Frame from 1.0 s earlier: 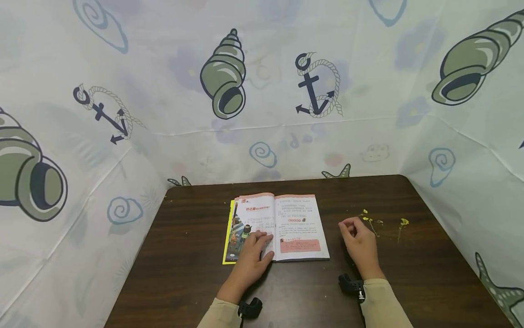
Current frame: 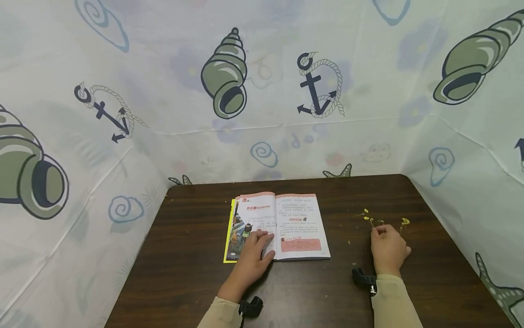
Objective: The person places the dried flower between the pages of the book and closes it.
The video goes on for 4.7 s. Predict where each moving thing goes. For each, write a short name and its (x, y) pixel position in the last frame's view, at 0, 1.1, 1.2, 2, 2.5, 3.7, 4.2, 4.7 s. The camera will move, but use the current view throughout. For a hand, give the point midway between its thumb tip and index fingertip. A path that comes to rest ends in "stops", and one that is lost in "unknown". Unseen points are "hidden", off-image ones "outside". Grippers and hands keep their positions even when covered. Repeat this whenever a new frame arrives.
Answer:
dried yellow flower: (370, 221) (363, 225) (363, 225) (362, 223) (366, 216) (306, 222) (288, 225) (291, 228)
right hand: (368, 230) (368, 233) (368, 233) (363, 228) (364, 220) (303, 228) (285, 241) (283, 248)

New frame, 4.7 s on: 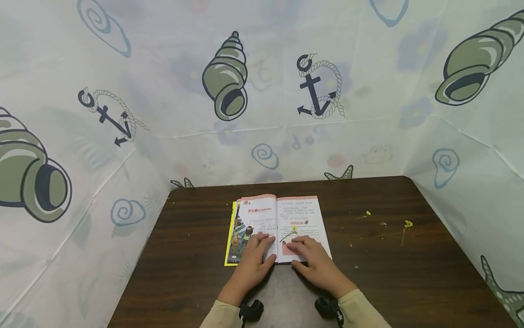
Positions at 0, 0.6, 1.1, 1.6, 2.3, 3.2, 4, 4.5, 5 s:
dried yellow flower: (291, 233) (291, 232) (291, 232) (291, 232) (291, 232) (288, 228) (279, 225) hidden hidden
right hand: (282, 253) (283, 251) (309, 243) (315, 245) (312, 242) (307, 225) (289, 243) (276, 261) (276, 267)

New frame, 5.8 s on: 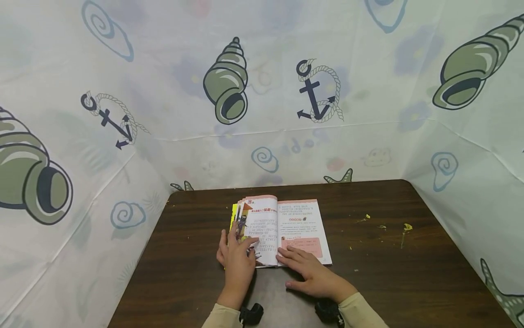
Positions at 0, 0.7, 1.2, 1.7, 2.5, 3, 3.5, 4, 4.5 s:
left hand: (248, 245) (273, 251) stops

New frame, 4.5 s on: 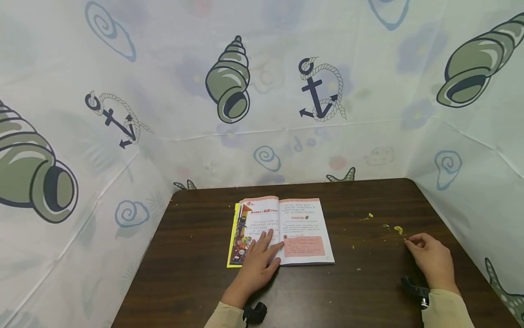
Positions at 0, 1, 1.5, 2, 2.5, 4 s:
dried yellow flower: (400, 232) (399, 232) (404, 227) (402, 229) (400, 225) (297, 229)
right hand: (401, 240) (403, 240) (404, 236) (401, 238) (392, 235) (287, 238)

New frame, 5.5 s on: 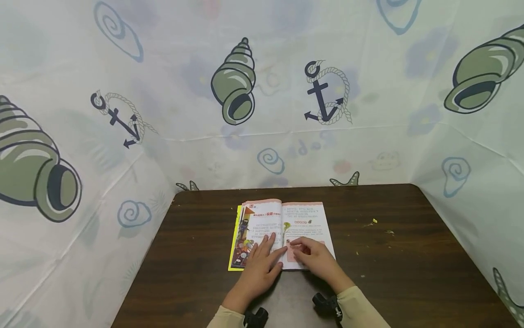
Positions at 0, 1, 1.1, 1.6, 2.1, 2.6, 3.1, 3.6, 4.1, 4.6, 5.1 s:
right hand: (286, 247) (316, 255) (316, 255) (315, 255) (312, 247) (310, 243) (284, 255) (279, 266) (278, 270) stops

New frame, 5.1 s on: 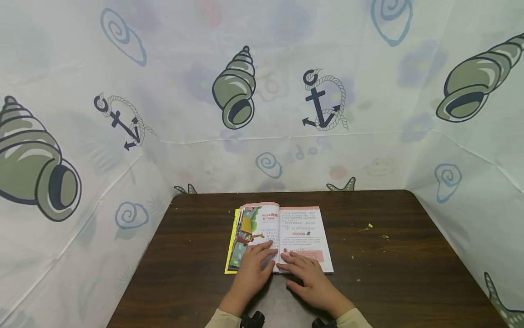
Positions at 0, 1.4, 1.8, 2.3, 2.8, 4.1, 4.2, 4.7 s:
small dried yellow flower: (368, 226) hidden hidden hidden (369, 227) (360, 232) (361, 231) (345, 220)
right hand: (275, 273) (343, 220) (355, 228) (355, 234) (359, 231) (357, 237) (357, 235) (344, 221)

